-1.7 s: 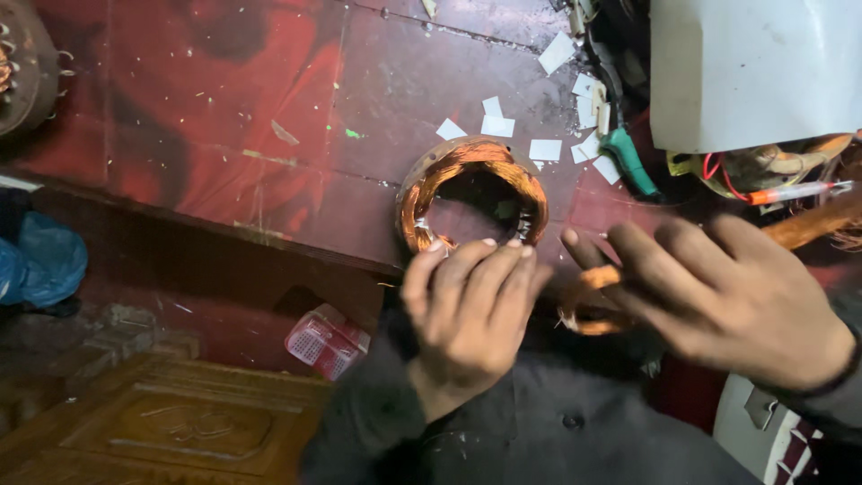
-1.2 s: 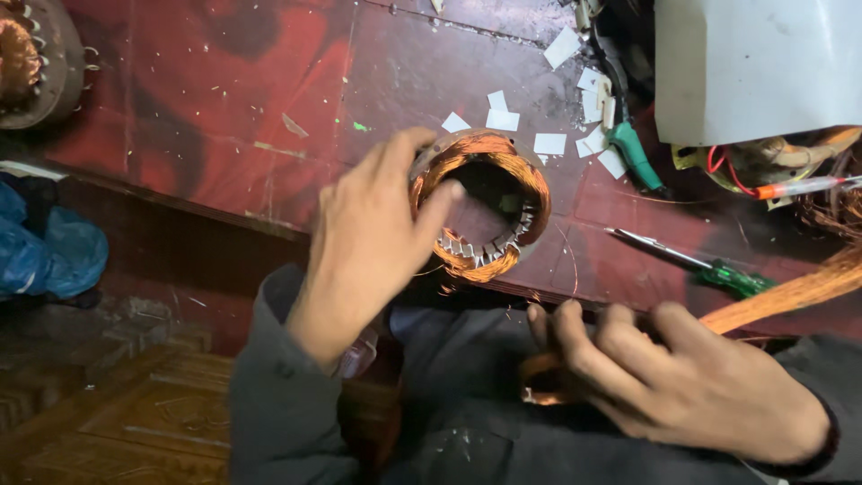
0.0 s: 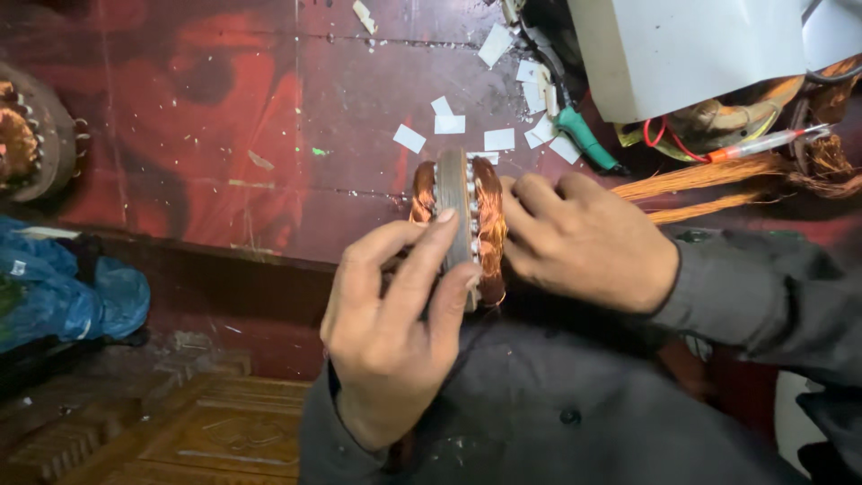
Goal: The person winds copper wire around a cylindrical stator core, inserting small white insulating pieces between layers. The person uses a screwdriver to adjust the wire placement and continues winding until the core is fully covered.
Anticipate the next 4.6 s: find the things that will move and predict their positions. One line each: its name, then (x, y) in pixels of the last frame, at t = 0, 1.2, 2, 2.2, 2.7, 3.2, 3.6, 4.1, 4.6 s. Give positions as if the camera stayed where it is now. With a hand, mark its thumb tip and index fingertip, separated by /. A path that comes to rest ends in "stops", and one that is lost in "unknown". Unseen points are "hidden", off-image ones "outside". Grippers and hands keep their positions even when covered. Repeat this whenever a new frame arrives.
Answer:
stator core with copper windings: (455, 229) (496, 232) (525, 226) (515, 225) (494, 225) (482, 223) (464, 238) (459, 246) (455, 248)
loose copper wire coil: (660, 199) (632, 200) (638, 200) (640, 201) (636, 212) (634, 219) (624, 213) (508, 236) (390, 236)
left hand: (466, 266)/(437, 219) (388, 214)/(376, 199) (358, 329)/(350, 324) (337, 378)/(338, 357) (451, 328)/(420, 286) (539, 387)/(552, 341) (401, 241)/(396, 217) (378, 241)/(369, 219) (349, 238)/(340, 213)
right hand: (527, 235)/(524, 213) (545, 251)/(527, 219) (542, 225)/(516, 199) (529, 233)/(499, 205) (528, 243)/(500, 208) (527, 248)/(533, 227) (516, 260)/(510, 244) (515, 267)/(518, 246) (511, 267)/(518, 248)

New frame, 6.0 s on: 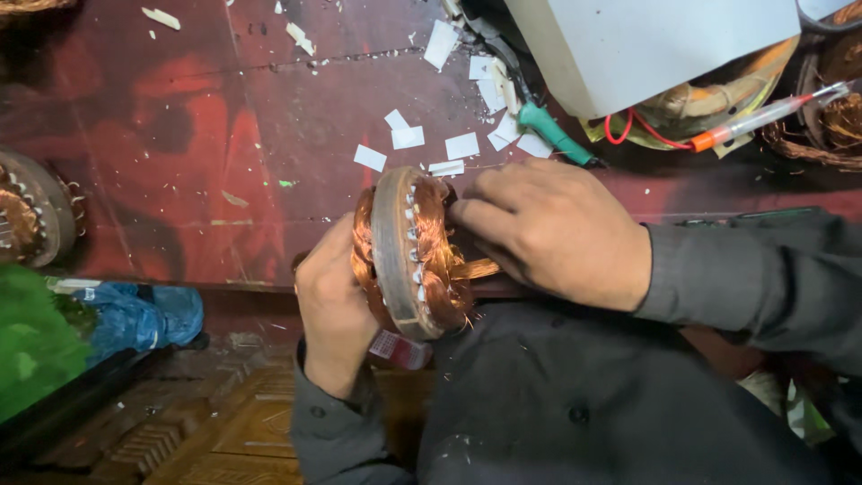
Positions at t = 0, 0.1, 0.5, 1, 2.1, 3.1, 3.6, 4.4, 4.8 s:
loose copper wire coil: (471, 267) (471, 271) (464, 275) (456, 274) (459, 268) (440, 269) (463, 262) stops
left hand: (404, 254)/(388, 211) (404, 257)/(395, 220) (407, 263)/(397, 223) (413, 256)/(398, 199) (406, 249)/(392, 203) (395, 250)/(375, 203) (394, 240)/(391, 191) (404, 252)/(391, 215) (402, 244)/(400, 224)
right hand: (479, 243)/(463, 212) (482, 240)/(477, 212) (459, 245)/(462, 217) (453, 239)/(460, 214) (451, 236)/(459, 213) (456, 248)/(461, 222) (462, 239)/(464, 207) (464, 236)/(471, 217) (467, 243)/(464, 213)

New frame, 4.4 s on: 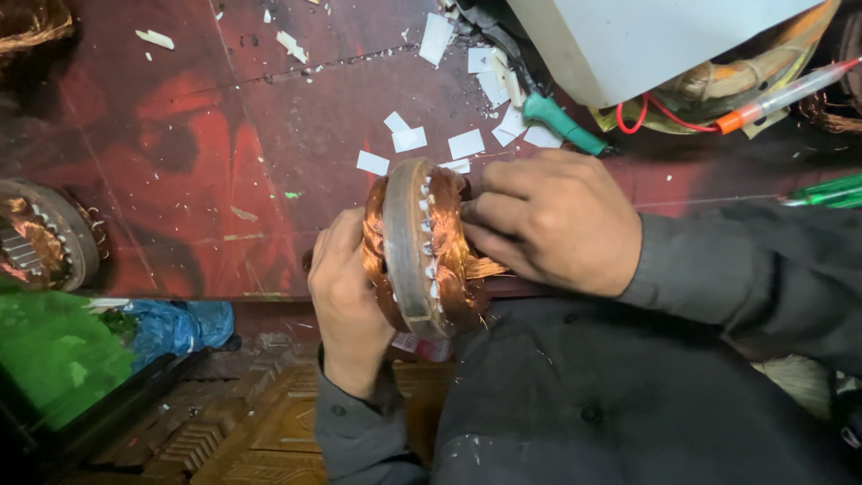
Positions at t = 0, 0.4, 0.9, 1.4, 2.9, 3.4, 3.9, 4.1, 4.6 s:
loose copper wire coil: (478, 265) (478, 261) (479, 257) (483, 258) (485, 257) (480, 254) (475, 241) (479, 243) (468, 259)
left hand: (413, 254)/(397, 218) (411, 246)/(407, 226) (413, 249)/(400, 221) (411, 255)/(400, 234) (426, 241)/(391, 182) (422, 247)/(403, 173) (405, 241)/(388, 165) (382, 225)/(374, 152) (437, 270)/(393, 221)
right hand: (474, 234)/(479, 214) (477, 241)/(472, 211) (474, 221)/(479, 202) (520, 244)/(477, 219) (541, 245)/(476, 215) (508, 139)/(459, 80) (504, 135)/(491, 102) (498, 143)/(463, 105) (484, 146)/(475, 130)

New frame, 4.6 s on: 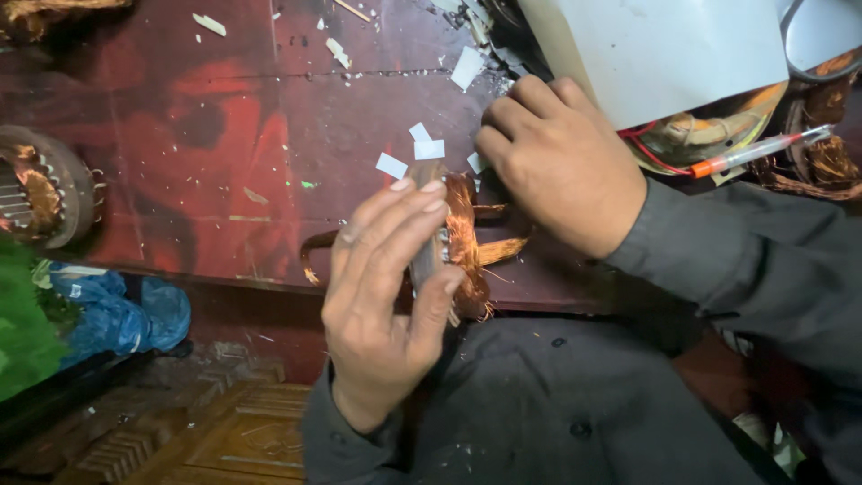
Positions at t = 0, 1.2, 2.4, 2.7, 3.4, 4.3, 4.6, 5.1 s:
stator core with copper windings: (438, 245) (435, 210) (424, 223) (424, 223) (423, 227) (423, 227) (433, 228) (431, 230)
loose copper wire coil: (492, 249) (508, 236) (468, 239) (471, 238) (471, 243) (470, 241) (484, 241) (475, 247)
small white insulating piece: (477, 162) (509, 204) (468, 209) hidden hidden hidden hidden hidden
left hand: (460, 257)/(432, 206) (516, 229)/(495, 176) (441, 230)/(421, 156) (456, 231)/(435, 162) (452, 226)/(435, 168) (446, 234)/(438, 177) (464, 237)/(450, 176) (453, 231)/(445, 179)
right hand: (504, 164)/(498, 149) (541, 196)/(537, 161) (492, 229)/(480, 204) (489, 227)/(483, 201) (493, 226)/(478, 206) (491, 227)/(481, 207) (529, 233)/(489, 204) (485, 239)/(474, 209)

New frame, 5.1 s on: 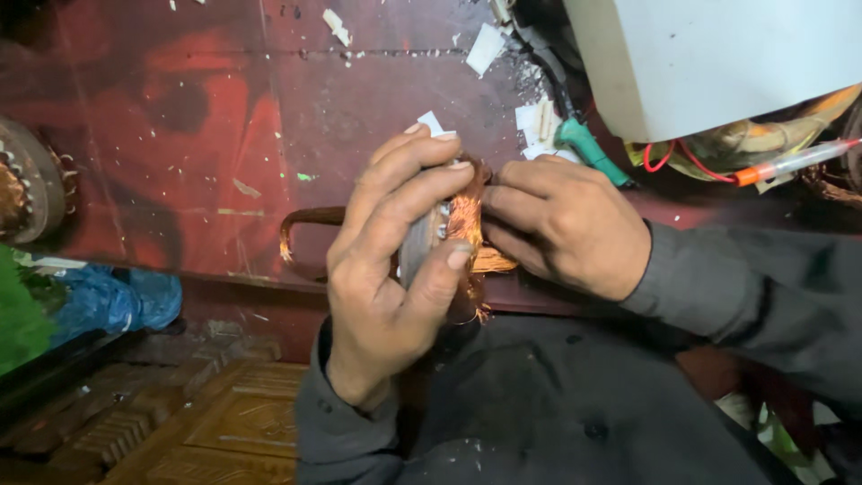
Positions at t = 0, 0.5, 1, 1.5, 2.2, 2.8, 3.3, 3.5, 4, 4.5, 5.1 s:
stator core with copper windings: (438, 238) (437, 232) (458, 255) (443, 278) (451, 267) (441, 265) (443, 272) (441, 268) (441, 267) (446, 259) (444, 270)
loose copper wire coil: (488, 259) (488, 258) (508, 253) (503, 230) (511, 223) (503, 235) (506, 242) (503, 239) (502, 239) (503, 230) (505, 241)
left hand: (463, 241)/(455, 180) (451, 242)/(444, 182) (497, 331)/(462, 228) (409, 300)/(412, 263) (432, 279)/(441, 234) (437, 272)/(435, 244) (432, 264)/(430, 243) (435, 265)/(430, 239) (430, 270)/(426, 247) (438, 264)/(435, 237) (439, 270)/(431, 243)
right hand: (493, 237)/(482, 205) (527, 254)/(475, 214) (545, 297)/(512, 253) (521, 291)/(496, 245) (514, 273)/(502, 247) (548, 340)/(536, 303) (567, 299)/(574, 270) (555, 348)/(554, 286) (569, 354)/(539, 309) (723, 338)/(700, 303) (578, 272)/(587, 255)

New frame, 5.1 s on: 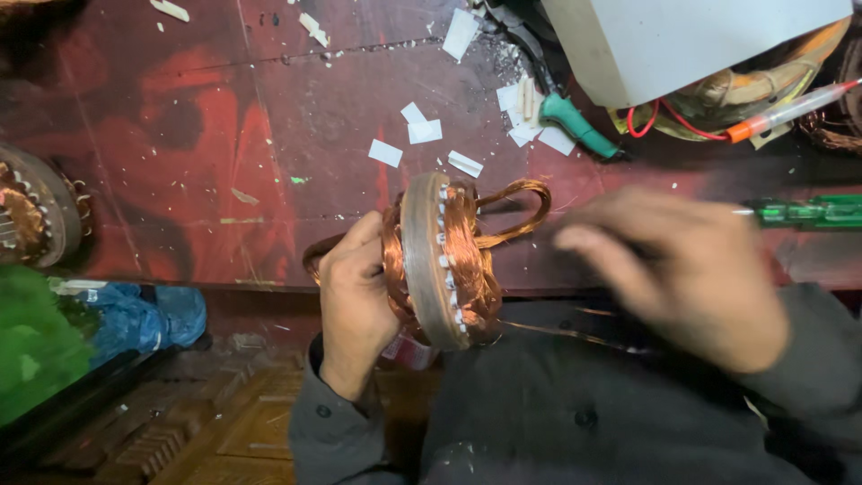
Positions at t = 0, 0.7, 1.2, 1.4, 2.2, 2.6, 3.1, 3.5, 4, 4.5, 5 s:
stator core with copper windings: (438, 261) (438, 260) (439, 264) (438, 262) (430, 267) (425, 259) (422, 252) (418, 255) (408, 267) (416, 263) (417, 265)
loose copper wire coil: (496, 226) (499, 227) (497, 228) (488, 227) (491, 220) (494, 189) (486, 200) (487, 199) (469, 218) (478, 223) (488, 202)
left hand: (433, 261)/(422, 236) (433, 260)/(419, 240) (434, 265)/(425, 237) (433, 261)/(424, 230) (434, 267)/(417, 242) (437, 256)/(425, 216) (416, 263)/(401, 229) (422, 264)/(410, 228) (411, 265)/(399, 222) (416, 269)/(409, 221) (421, 268)/(409, 226)
right hand: (570, 250)/(580, 232) (691, 285)/(688, 265) (554, 366)/(536, 331) (505, 268)/(503, 231) (484, 256)/(489, 219) (473, 248)/(480, 226) (481, 260)/(482, 229) (474, 252)/(476, 228) (474, 269)/(474, 241) (495, 254)/(505, 244) (479, 271)/(478, 235)

